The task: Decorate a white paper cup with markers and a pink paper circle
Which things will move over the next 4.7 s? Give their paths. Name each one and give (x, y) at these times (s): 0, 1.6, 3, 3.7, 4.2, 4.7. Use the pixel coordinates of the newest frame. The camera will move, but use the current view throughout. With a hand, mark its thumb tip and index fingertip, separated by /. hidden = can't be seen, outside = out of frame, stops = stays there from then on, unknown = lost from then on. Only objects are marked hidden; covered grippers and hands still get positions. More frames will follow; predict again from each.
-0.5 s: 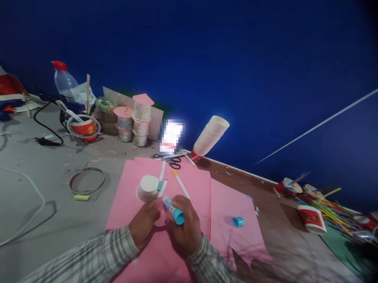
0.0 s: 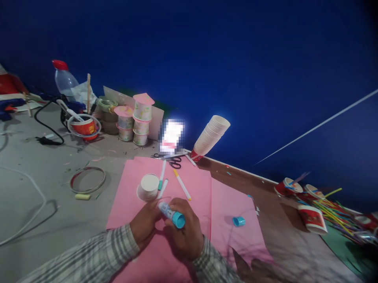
blue and white glue stick: (171, 215) (185, 228) (179, 209) (195, 199) (176, 208) (174, 212)
pink paper circle: hidden hidden (171, 224) (169, 219) (166, 216) (165, 218)
right hand: (168, 220)/(170, 208) (179, 221)/(178, 224) (175, 214)/(176, 204) (190, 200)/(192, 193) (173, 210)/(173, 200) (168, 216)/(169, 205)

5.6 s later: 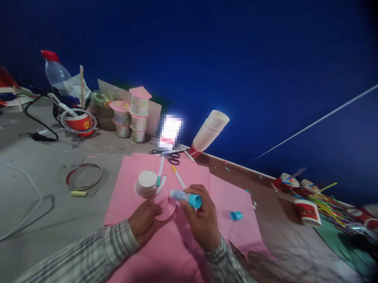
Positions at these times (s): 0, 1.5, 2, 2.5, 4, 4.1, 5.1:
blue and white glue stick: (185, 198) (182, 218) (186, 221) (198, 201) (190, 192) (197, 190) (178, 202)
pink paper circle: (165, 205) (169, 206) (169, 216) (167, 216) (166, 209) stops
left hand: (167, 213)/(169, 194) (175, 217)/(176, 188) (170, 220)/(178, 201) (173, 214)/(175, 209) (171, 209)/(171, 202) (169, 209)/(170, 200) (170, 207)/(172, 198)
right hand: (182, 198)/(184, 193) (178, 208)/(177, 211) (178, 222)/(181, 223) (203, 200)/(197, 194) (188, 194)/(188, 188) (195, 192)/(195, 185) (178, 207)/(175, 198)

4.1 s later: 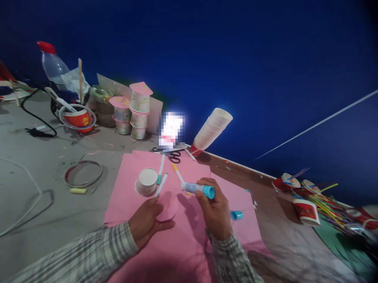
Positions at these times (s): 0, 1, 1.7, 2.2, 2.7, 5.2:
blue and white glue stick: (198, 189) (179, 201) (179, 207) (188, 200) (188, 197) (194, 184)
right hand: (196, 191)/(196, 184) (178, 206)/(176, 197) (190, 214)/(174, 218) (202, 209)/(184, 212) (201, 201)/(186, 205) (191, 197)/(195, 181)

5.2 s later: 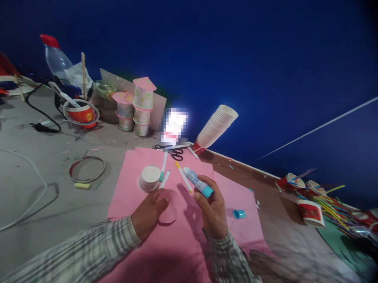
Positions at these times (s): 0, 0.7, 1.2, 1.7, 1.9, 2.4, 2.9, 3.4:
blue and white glue stick: (198, 182) (181, 202) (185, 205) (178, 203) (189, 195) (177, 205) (179, 207) (186, 202)
right hand: (194, 195)/(198, 179) (182, 208)/(176, 200) (180, 208)/(180, 197) (172, 203)/(174, 196) (182, 196)/(185, 189) (171, 203)/(173, 197) (173, 208)/(175, 201) (179, 203)/(181, 196)

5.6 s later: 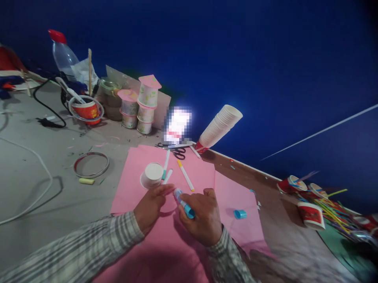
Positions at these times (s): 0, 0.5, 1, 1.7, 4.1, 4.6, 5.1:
blue and white glue stick: (184, 204) (194, 190) (201, 179) (202, 168) hidden (186, 156) (186, 156)
pink paper circle: (169, 201) (170, 200) (170, 200) (174, 201) (165, 155) (152, 172) (153, 174)
left hand: (169, 201)/(173, 186) (169, 202)/(176, 188) (169, 202)/(177, 189) (173, 200)/(177, 188) (149, 181)/(145, 153) (156, 186)/(152, 169) (154, 187)/(152, 175)

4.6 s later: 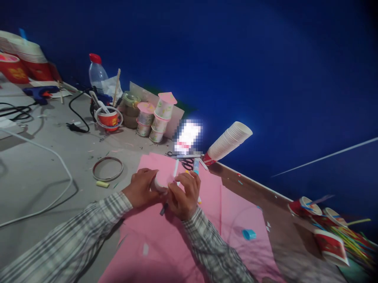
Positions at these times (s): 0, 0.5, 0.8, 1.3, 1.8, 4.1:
right hand: (170, 187)/(163, 187) (166, 200)/(161, 198) (166, 190)/(167, 173) (153, 178)/(152, 170) (157, 175)/(157, 164) (203, 161)/(190, 159)

